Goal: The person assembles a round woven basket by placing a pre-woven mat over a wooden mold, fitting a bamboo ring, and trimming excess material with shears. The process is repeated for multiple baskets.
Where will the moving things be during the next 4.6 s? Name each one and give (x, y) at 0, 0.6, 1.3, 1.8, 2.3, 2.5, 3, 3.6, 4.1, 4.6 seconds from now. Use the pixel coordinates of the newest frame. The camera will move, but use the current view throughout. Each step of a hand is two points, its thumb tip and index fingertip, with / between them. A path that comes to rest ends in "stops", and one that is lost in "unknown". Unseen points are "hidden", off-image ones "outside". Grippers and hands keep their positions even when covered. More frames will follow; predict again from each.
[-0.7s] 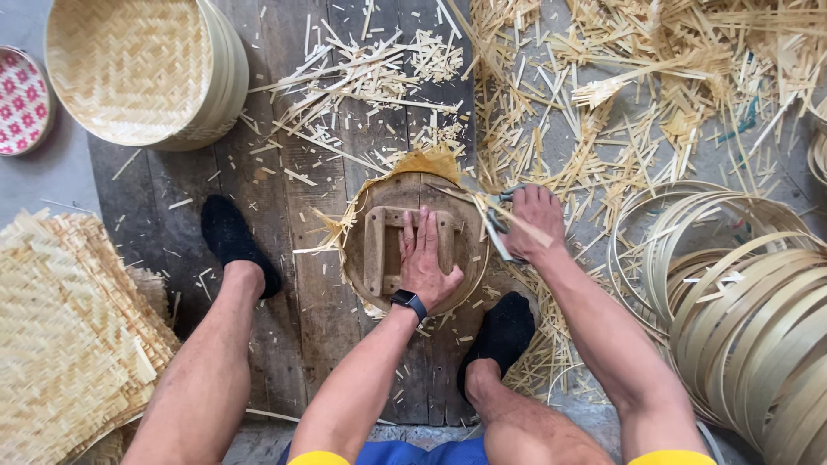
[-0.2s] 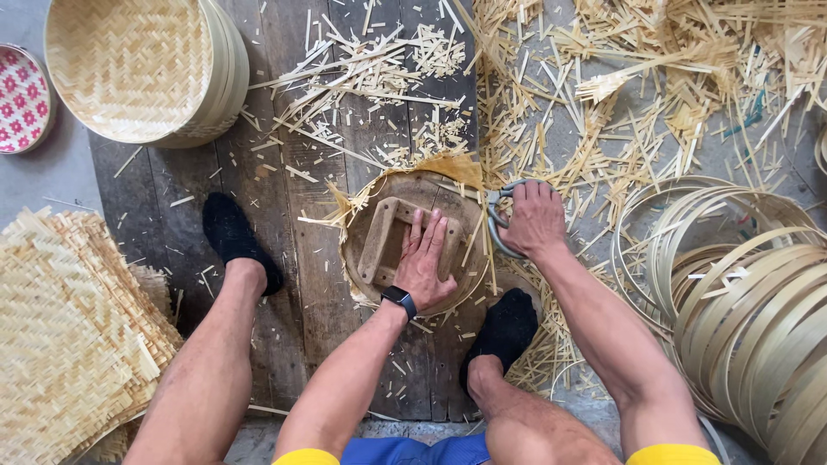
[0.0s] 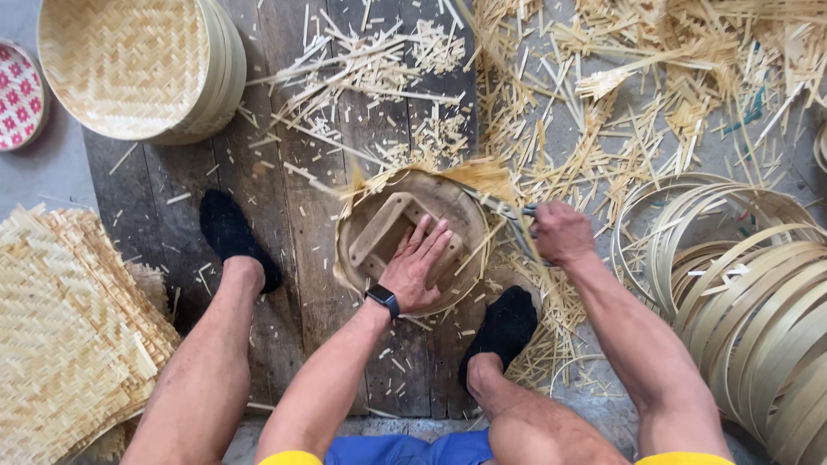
metal shears: (512, 216) (507, 216) (483, 201) (483, 201) (485, 203) (484, 207) (474, 198) (481, 208) stops
left hand: (435, 286)/(448, 229) (445, 270)/(414, 222) (452, 274)/(416, 223) (446, 293)/(425, 233) (422, 303)/(429, 241) (415, 305)/(426, 245) (453, 243)/(398, 206) (443, 272)/(418, 216) (436, 284)/(434, 224) (423, 293)/(447, 239)
right hand: (530, 216)/(540, 216) (525, 230)/(538, 217) (496, 217)/(520, 202) (493, 215)/(513, 200) (491, 218)/(512, 200) (500, 216)/(514, 205) (493, 212)/(510, 201) (504, 217)/(510, 208) (506, 216)/(515, 208) (508, 213)/(516, 204)

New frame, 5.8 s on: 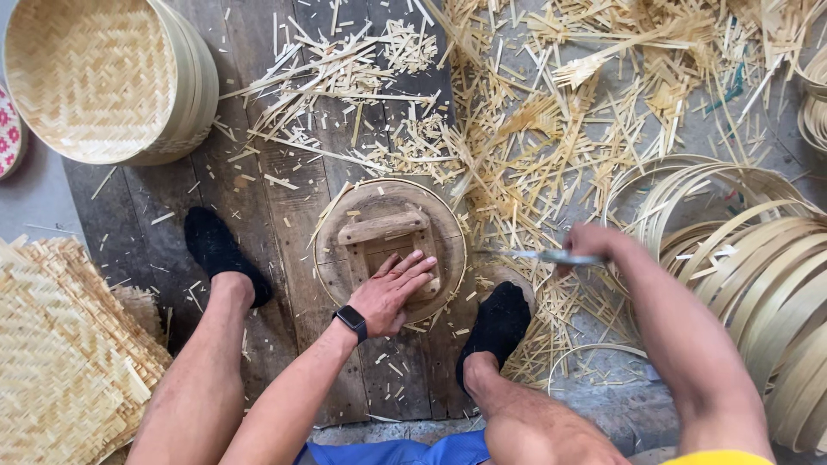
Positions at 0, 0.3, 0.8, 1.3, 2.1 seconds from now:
metal shears: (549, 256) (607, 124) (545, 193) stops
pile of bamboo trimmings: (588, 101) (652, 40) (622, 61) stops
left hand: (398, 313)/(431, 273) (410, 307)/(430, 272) (431, 194)/(429, 182) (430, 192)/(420, 181) (332, 186)/(334, 204)
right hand: (558, 272)/(569, 263) (581, 150)/(600, 166) (477, 247)/(489, 237) (456, 248)/(465, 252) (458, 268)/(467, 270)

